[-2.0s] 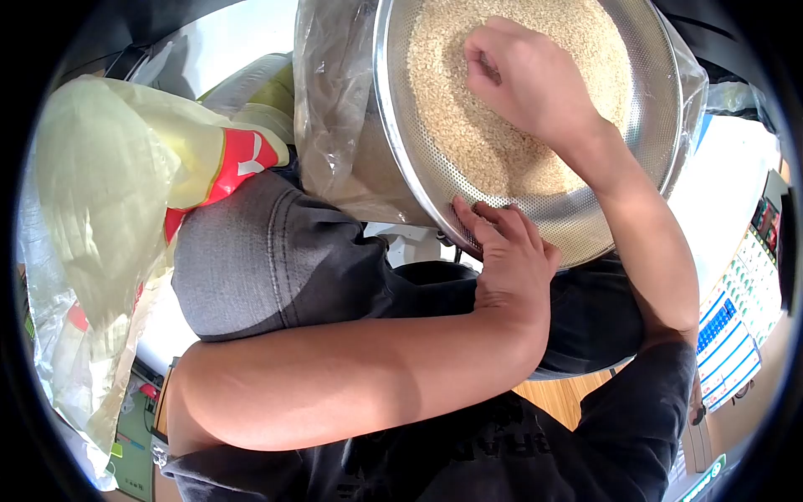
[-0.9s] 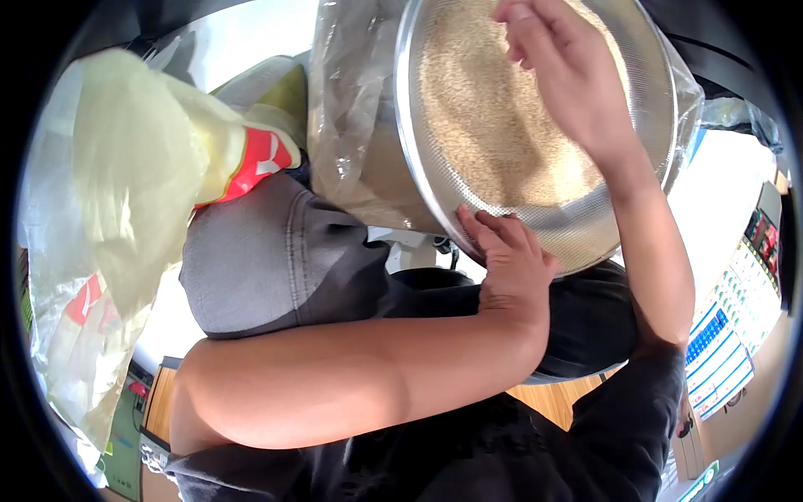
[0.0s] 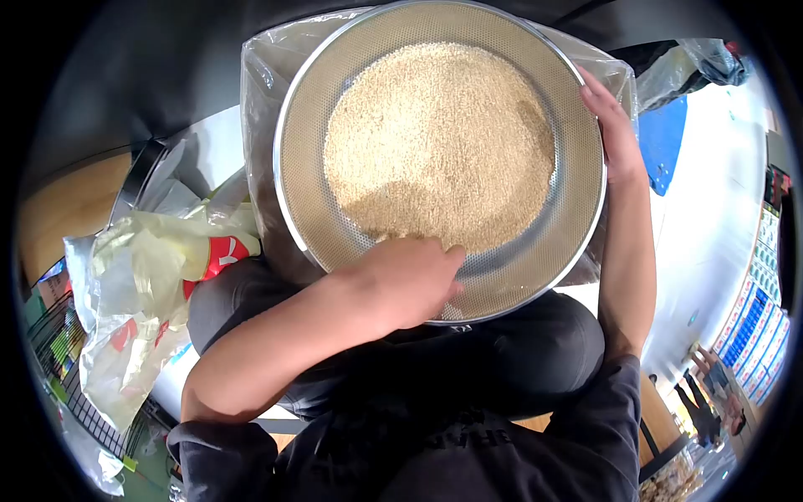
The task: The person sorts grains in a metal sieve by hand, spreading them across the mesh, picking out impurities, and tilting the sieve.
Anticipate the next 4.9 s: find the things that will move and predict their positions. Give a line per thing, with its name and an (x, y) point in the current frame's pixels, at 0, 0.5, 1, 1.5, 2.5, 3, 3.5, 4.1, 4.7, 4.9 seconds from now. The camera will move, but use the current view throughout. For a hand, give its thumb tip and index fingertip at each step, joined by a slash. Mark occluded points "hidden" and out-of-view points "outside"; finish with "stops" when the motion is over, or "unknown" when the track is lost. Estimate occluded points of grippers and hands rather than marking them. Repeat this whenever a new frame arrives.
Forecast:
left hand: (453, 287)/(438, 268) (464, 154)/(475, 149) (490, 215)/(481, 229) (445, 109)/(453, 120) (451, 238)/(441, 241) (412, 210)/(405, 205) (475, 97)/(477, 111) (460, 152)/(445, 160) (418, 81)/(419, 81) (408, 106)/(415, 93)

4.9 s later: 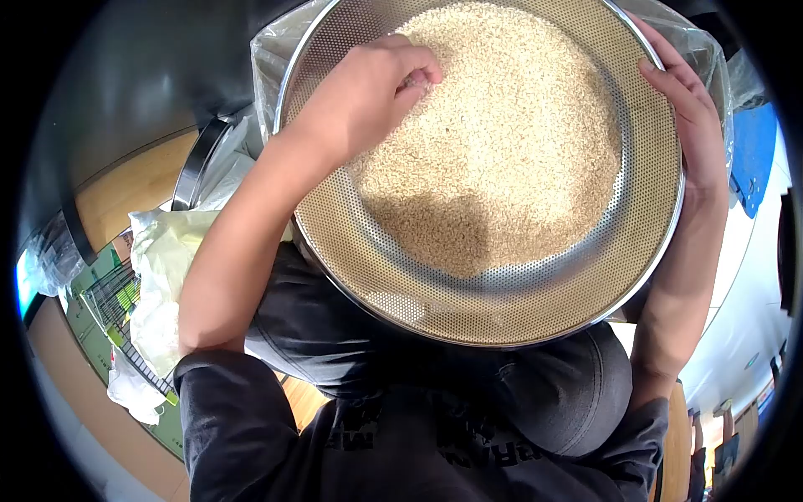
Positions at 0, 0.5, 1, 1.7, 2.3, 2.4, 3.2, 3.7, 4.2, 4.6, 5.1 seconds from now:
left hand: (425, 88)/(433, 71) (429, 203)/(445, 145) (402, 237)/(427, 153) (387, 275)/(407, 190) (400, 279)/(411, 206) (396, 281)/(412, 207) (383, 285)/(414, 210) (375, 276)/(409, 221) (371, 266)/(408, 218) unknown
right hand: (645, 70)/(616, 14) (640, 55)/(628, 6) (466, 125)/(461, 111) (459, 124)/(462, 117) (488, 100)/(493, 90) (527, 77)/(530, 65) (696, 77)/(687, 63) (453, 134)/(456, 130) (452, 132)/(455, 125) (452, 133)/(455, 125) (569, 50)/(574, 44)

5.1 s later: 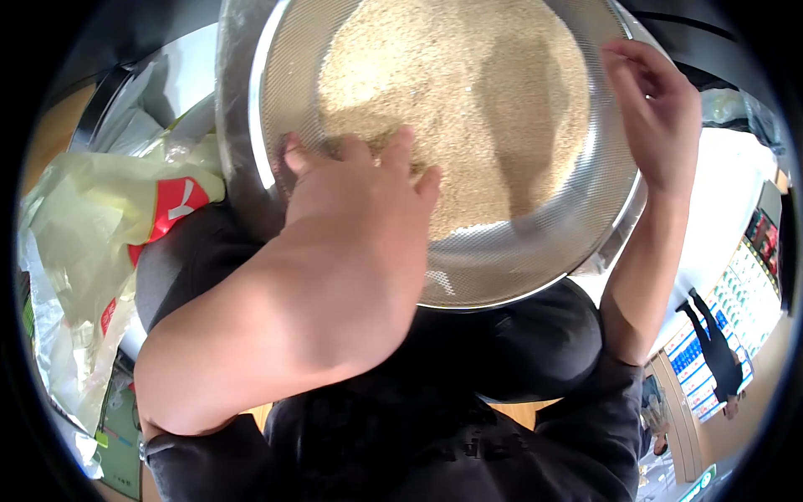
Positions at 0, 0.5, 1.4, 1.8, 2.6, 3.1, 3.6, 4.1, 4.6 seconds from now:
left hand: (367, 236)/(415, 168) (372, 243)/(420, 160) (368, 236)/(413, 136) (366, 246)/(413, 142) (374, 251)/(401, 159) (364, 270)/(404, 166) (363, 270)/(404, 156) (352, 279)/(406, 166) (357, 268)/(405, 154)
right hand: (606, 59)/(604, 54) (678, 107)/(671, 92) (454, 119)/(437, 109) (450, 120)/(434, 108) (456, 98)/(443, 92) (479, 98)/(462, 94) (483, 116)/(455, 112) (478, 115)/(444, 102) (476, 131)/(435, 118)

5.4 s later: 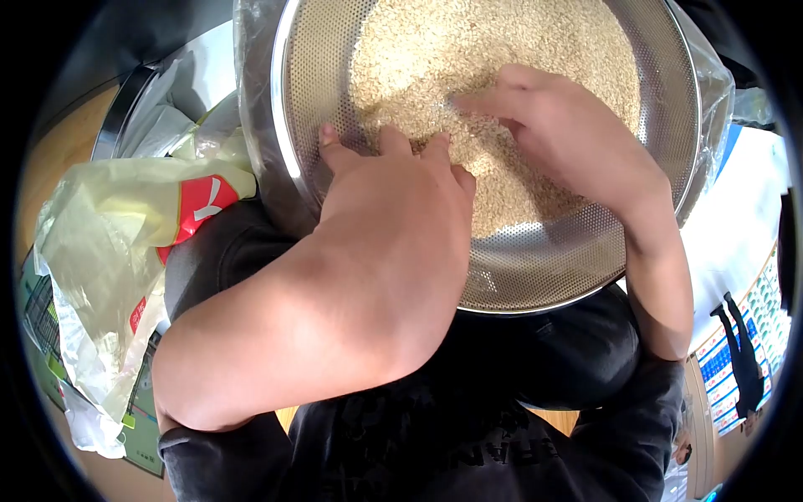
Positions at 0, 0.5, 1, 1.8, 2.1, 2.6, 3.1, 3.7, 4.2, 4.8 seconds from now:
left hand: (402, 255)/(443, 157) (408, 230)/(445, 118) (408, 243)/(441, 127) (410, 242)/(445, 126) (406, 242)/(444, 124) (406, 242)/(443, 127) (426, 198)/(457, 133) (429, 203)/(460, 135) (401, 232)/(452, 123) (407, 239)/(445, 127)
right hand: (517, 119)/(466, 90) (506, 69)/(492, 48) (497, 25)/(495, 27) (498, 28)/(501, 32) (499, 32)/(501, 31) (497, 32)/(501, 38) (728, 104)/(722, 96) (656, 76)/(643, 47) (512, 90)/(481, 86) (505, 61)/(485, 66)

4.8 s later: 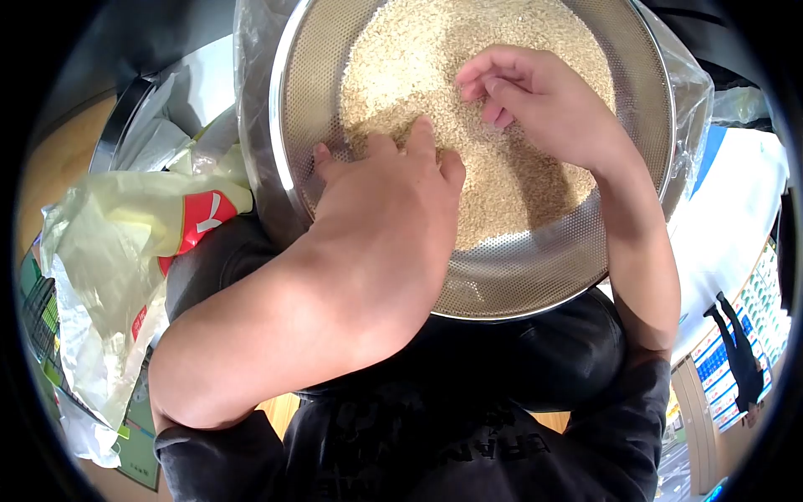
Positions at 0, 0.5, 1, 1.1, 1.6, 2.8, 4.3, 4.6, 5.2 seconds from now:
left hand: (395, 251)/(428, 148) (404, 214)/(431, 150) (390, 252)/(429, 144) (390, 252)/(427, 146) (394, 253)/(429, 148) (393, 242)/(429, 141) (395, 230)/(430, 149) (389, 244)/(427, 144) unknown
right hand: (484, 83)/(466, 88) (494, 52)/(471, 51) (487, 73)/(471, 62) (481, 80)/(470, 66) (471, 83)/(474, 76) (474, 79)/(480, 78) (483, 54)/(482, 53) (481, 58)/(481, 50) (473, 59)/(477, 53)

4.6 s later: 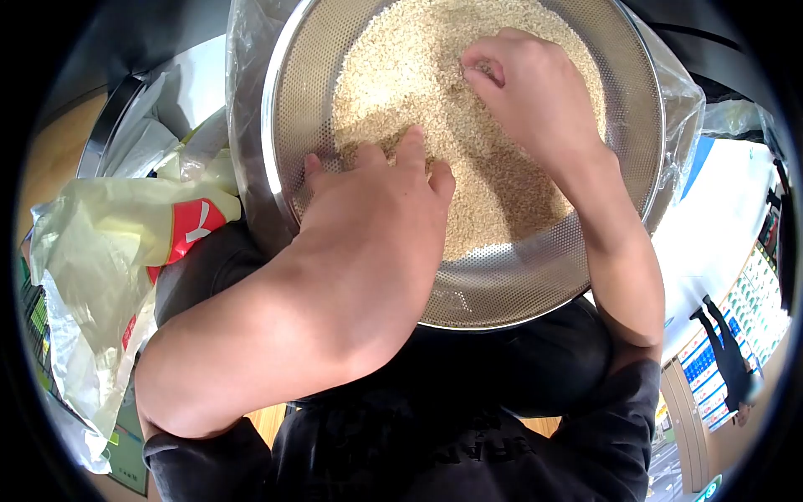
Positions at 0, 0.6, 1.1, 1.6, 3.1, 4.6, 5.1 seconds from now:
round metal sieve of grains: (465, 141) (465, 141) (465, 141) (485, 135) (494, 130) (502, 141) (499, 143)
right hand: (475, 70)/(475, 62) (468, 72)/(471, 66) (684, 128)/(680, 120) (651, 154)/(658, 139) (639, 171)/(657, 145) (640, 167)/(652, 144) (641, 164)/(656, 142)

